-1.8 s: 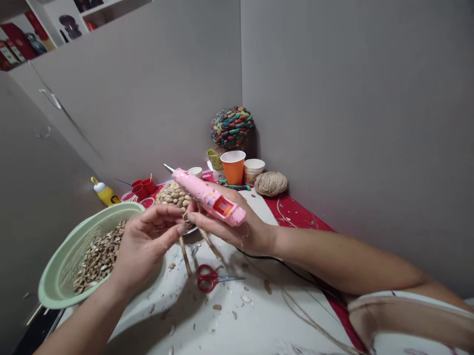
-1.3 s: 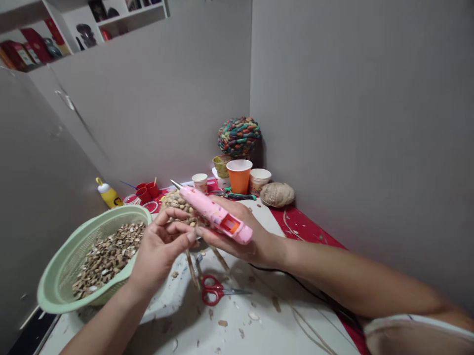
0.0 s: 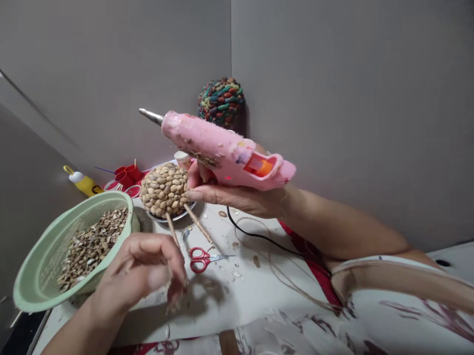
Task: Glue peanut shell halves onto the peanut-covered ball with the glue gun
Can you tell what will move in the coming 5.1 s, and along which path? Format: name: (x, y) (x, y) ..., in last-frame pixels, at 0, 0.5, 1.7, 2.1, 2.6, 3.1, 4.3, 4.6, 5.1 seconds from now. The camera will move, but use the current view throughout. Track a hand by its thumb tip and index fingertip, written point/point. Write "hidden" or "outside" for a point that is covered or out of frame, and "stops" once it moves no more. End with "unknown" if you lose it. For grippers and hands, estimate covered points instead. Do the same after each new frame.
pink hot glue gun: (224, 154) (190, 205) (192, 199) (210, 175) (201, 224) (196, 224) (192, 221) stops
peanut shell half: hidden (176, 223) (177, 223) (143, 205) (126, 203) (127, 198) (135, 202) (133, 202) (131, 200)
left hand: (173, 267)/(180, 271) (177, 223)/(179, 212) (175, 225)/(172, 218) (139, 211)/(141, 191) (125, 207)/(108, 187) (127, 206)/(103, 184) (137, 207)/(110, 187) (135, 207)/(106, 187) (135, 207)/(105, 187)
right hand: (188, 194)/(193, 193) (177, 234)/(175, 217) (178, 223)/(175, 209) (182, 200)/(182, 194) (186, 236)/(202, 224) (189, 226)/(204, 224) (187, 223)/(203, 221) (188, 221)/(199, 220) (189, 221)/(204, 219)

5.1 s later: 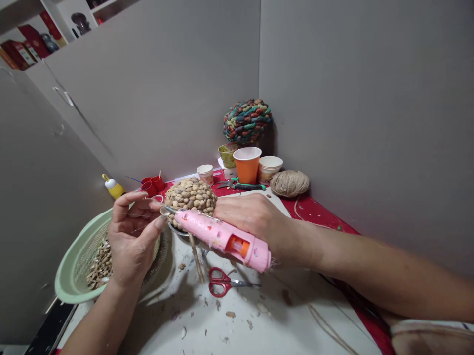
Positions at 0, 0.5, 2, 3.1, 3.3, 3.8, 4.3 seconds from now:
pink hot glue gun: (220, 236) (221, 236) (218, 238) (221, 238) (222, 237) (227, 181) (224, 168)
peanut shell half: (164, 211) (162, 211) (168, 210) (163, 208) (164, 207) (144, 210) (184, 215)
left hand: (166, 218)/(144, 196) (163, 217)/(139, 197) (169, 216)/(146, 198) (166, 215)/(140, 199) (166, 215)/(141, 199) (149, 214)/(121, 196) (185, 224)/(176, 206)
right hand: (216, 238)/(231, 238) (215, 238)/(232, 238) (216, 235)/(233, 239) (215, 233)/(235, 241) (216, 232)/(236, 239) (211, 192)/(225, 196) (213, 181)/(216, 182)

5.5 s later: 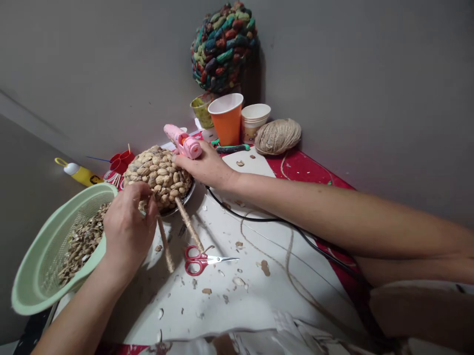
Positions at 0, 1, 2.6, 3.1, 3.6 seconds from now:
pink hot glue gun: (182, 141) (184, 143) hidden (235, 55) (264, 97)
left hand: (149, 199)/(150, 194) (144, 201)/(115, 173) outside (200, 352)/outside outside
right hand: (173, 158)/(180, 160) (173, 160)/(178, 160) (101, 45)/(146, 46) unknown

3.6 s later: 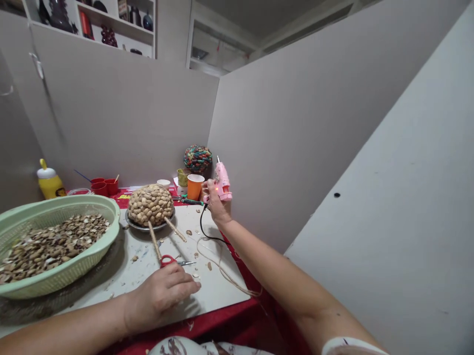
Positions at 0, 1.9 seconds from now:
pink hot glue gun: (222, 181) (228, 158)
left hand: (188, 301)/(204, 290) (134, 240)/(156, 205)
right hand: (207, 181)/(204, 184) (218, 151)/(209, 161)

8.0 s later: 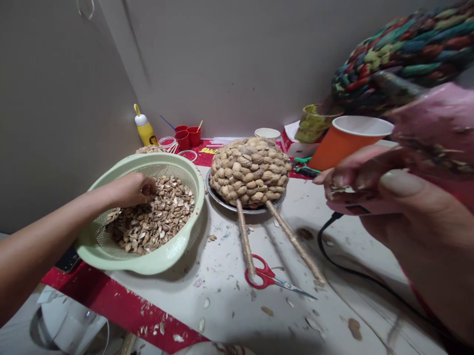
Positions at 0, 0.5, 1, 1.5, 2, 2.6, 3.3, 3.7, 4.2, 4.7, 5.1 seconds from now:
pink hot glue gun: (437, 143) outside hidden hidden hidden hidden hidden hidden hidden hidden (445, 145)
peanut shell half: hidden (151, 187) (201, 185) (429, 219) (385, 279) hidden hidden hidden hidden (313, 147) (333, 180)
left hand: (150, 200)/(154, 198) (154, 195)/(149, 190) (205, 195)/(196, 181) unknown
right hand: (354, 165)/(357, 192) (377, 175)/(355, 185) (404, 196)/(338, 179) unknown

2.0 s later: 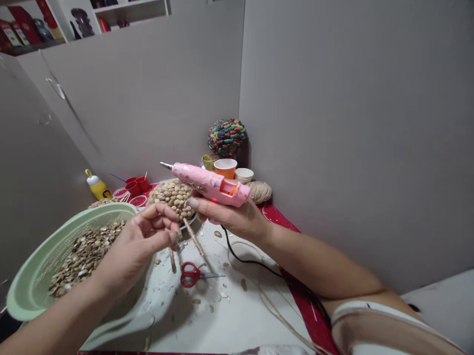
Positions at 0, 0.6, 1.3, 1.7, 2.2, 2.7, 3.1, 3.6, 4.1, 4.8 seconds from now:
pink hot glue gun: (209, 184) (201, 199) (205, 195) (207, 192) (203, 199) (200, 190) (198, 186) (197, 191) (195, 196) (202, 192)
peanut shell half: (179, 235) (185, 219) (190, 215) (187, 215) (186, 220) (162, 193) (179, 203) (182, 208) stops
left hand: (181, 233)/(175, 225) (188, 221)/(184, 210) (189, 214)/(186, 209) (188, 218)/(184, 211) (188, 221)/(185, 212) (162, 196)/(161, 189) (177, 204)/(176, 204) (180, 207)/(182, 205) (183, 212)/(182, 208) (179, 210)/(179, 200)
right hand: (188, 203)/(178, 191) (188, 227)/(194, 221) unknown

